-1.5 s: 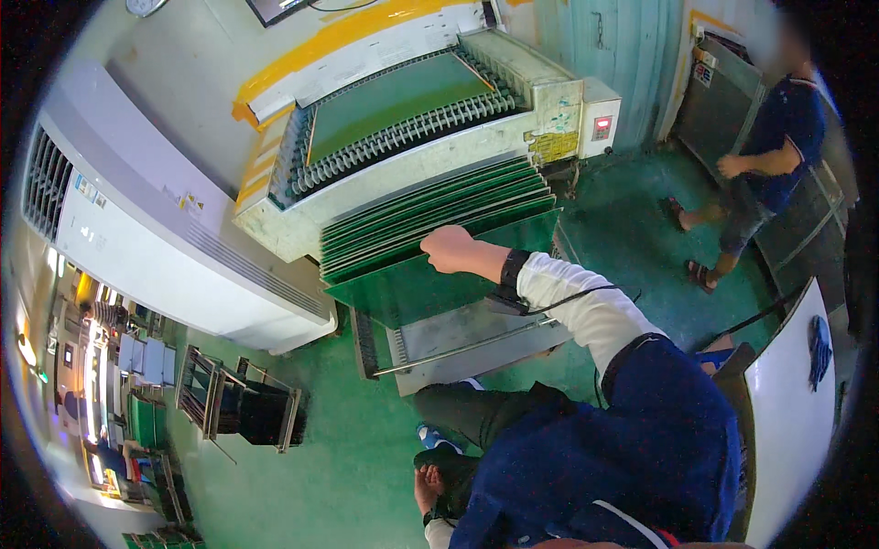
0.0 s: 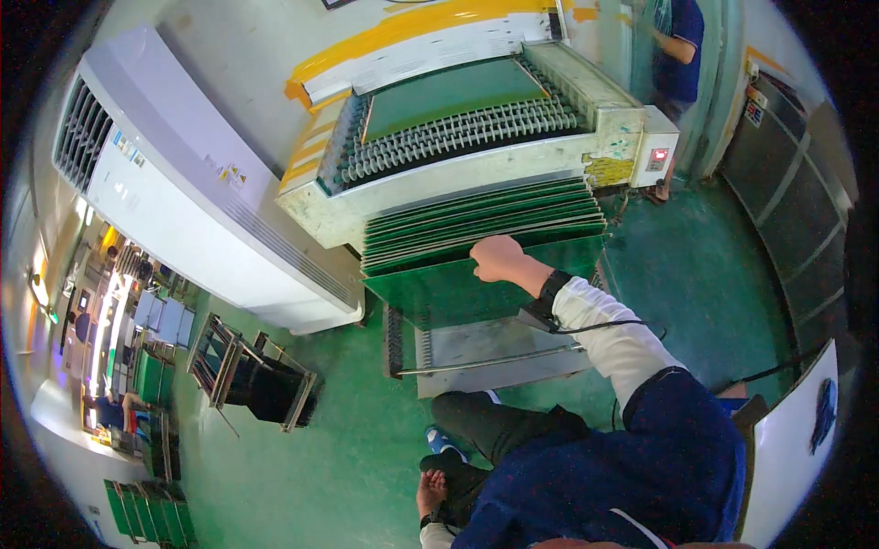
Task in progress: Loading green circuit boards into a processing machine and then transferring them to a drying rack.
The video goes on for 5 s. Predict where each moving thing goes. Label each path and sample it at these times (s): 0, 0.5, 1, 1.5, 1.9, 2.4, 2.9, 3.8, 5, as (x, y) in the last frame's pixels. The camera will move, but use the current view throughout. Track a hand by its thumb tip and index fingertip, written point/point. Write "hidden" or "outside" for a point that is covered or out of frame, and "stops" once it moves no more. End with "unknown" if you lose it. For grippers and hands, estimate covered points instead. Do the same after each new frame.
green circuit board: (474, 285) (479, 285) (475, 287) (477, 287) (477, 287) (477, 287) (478, 287) (476, 271) (461, 143)
right hand: (483, 271)/(486, 264) (491, 268)/(491, 264) (481, 272)/(485, 263) (484, 271)/(489, 263) (483, 271)/(488, 263) (484, 271)/(488, 263) (485, 270)/(489, 262) (482, 238)/(483, 217) (495, 165)/(495, 169)

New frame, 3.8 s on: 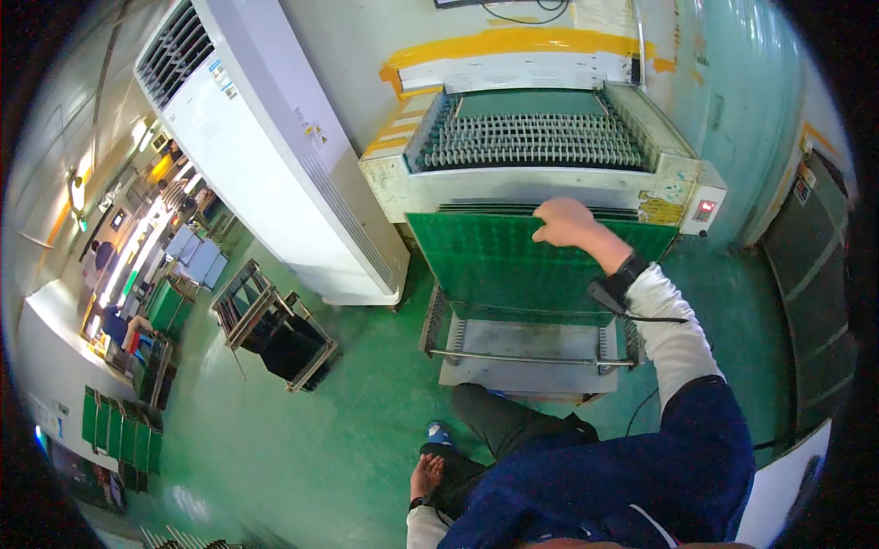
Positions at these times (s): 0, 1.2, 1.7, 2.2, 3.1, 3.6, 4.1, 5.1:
green circuit board: (529, 265) (531, 151) (525, 141) (526, 137) (501, 135) stops
right hand: (539, 238)/(542, 220) (558, 181)/(557, 185) (543, 172)/(539, 181) (543, 168)/(539, 177) (529, 247)/(532, 246) (523, 263)/(526, 253) (526, 265)/(532, 253) (529, 261)/(530, 241)

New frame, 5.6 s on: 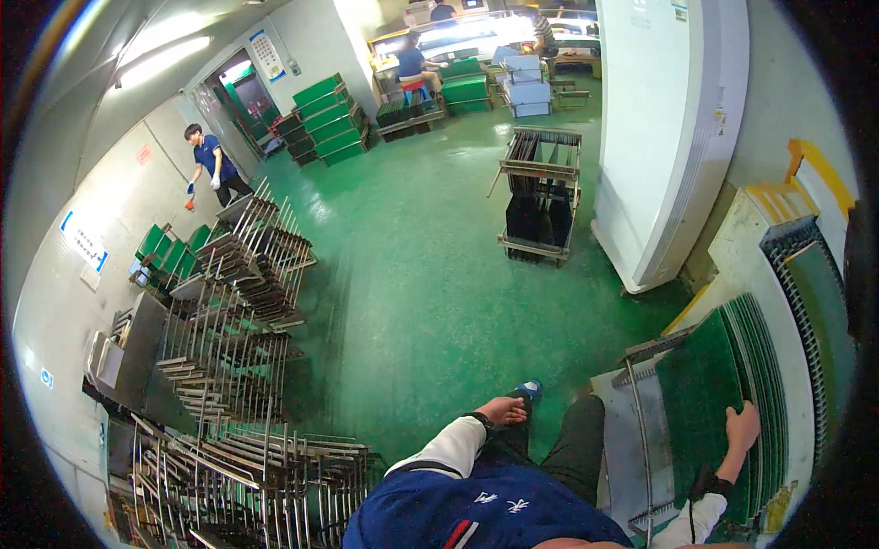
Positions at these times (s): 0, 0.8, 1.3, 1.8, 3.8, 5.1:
green circuit board: (703, 409) (704, 409) (704, 409) (704, 406) (711, 413) (817, 356)

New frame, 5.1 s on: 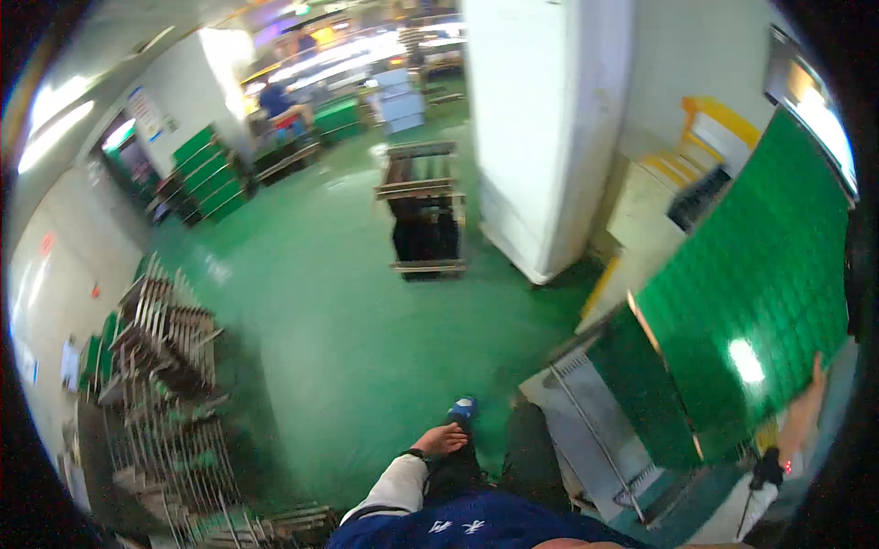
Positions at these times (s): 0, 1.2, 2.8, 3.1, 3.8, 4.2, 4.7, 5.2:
green circuit board: (753, 295) (776, 304) (779, 290) stops
green circuit board: (640, 387) (640, 387) (640, 387) (640, 387) (649, 375) (644, 364) stops
right hand: (808, 357)/(806, 344) (741, 337)/(731, 339) (723, 333)/(712, 338) (693, 359)/(692, 360) (675, 367)/(683, 365) (674, 376)/(683, 372) stops

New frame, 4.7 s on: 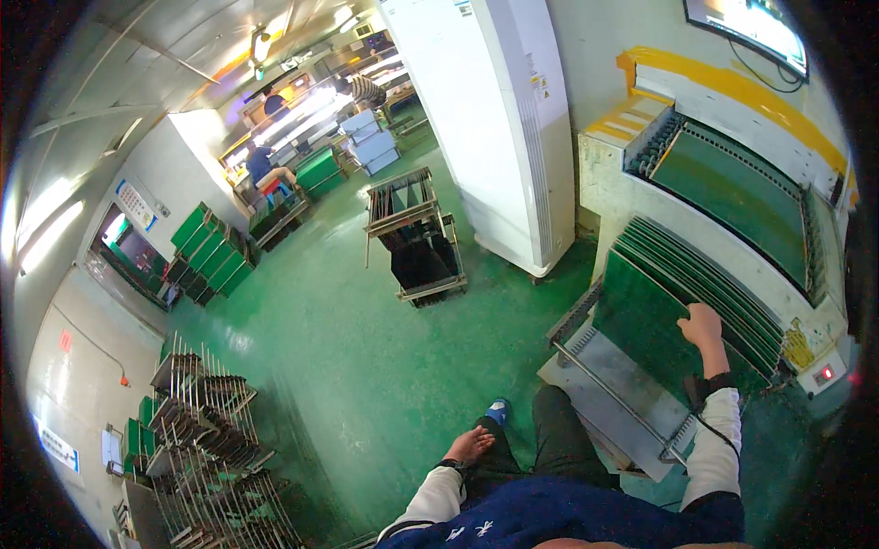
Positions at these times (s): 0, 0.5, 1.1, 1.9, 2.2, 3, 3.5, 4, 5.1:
right hand: (681, 323)/(692, 317) (682, 325)/(691, 317) (681, 326)/(692, 314) (682, 325)/(691, 311) (682, 325)/(692, 312) (682, 326)/(692, 311) (684, 326)/(692, 315) (680, 322)/(689, 309) (689, 319)/(699, 301)

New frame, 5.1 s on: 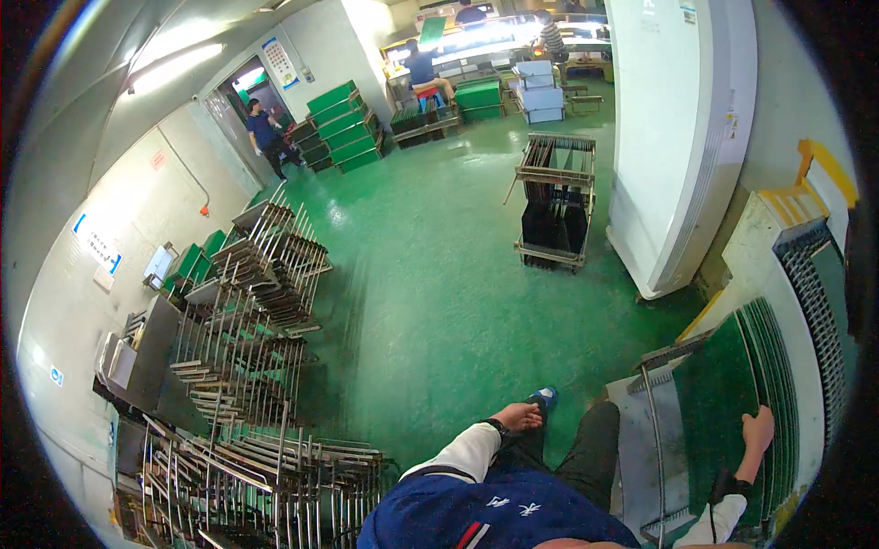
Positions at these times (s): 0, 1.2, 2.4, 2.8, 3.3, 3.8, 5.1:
green circuit board: (720, 412) (722, 410) (805, 369) (836, 344) (826, 359) (826, 361) (831, 353)

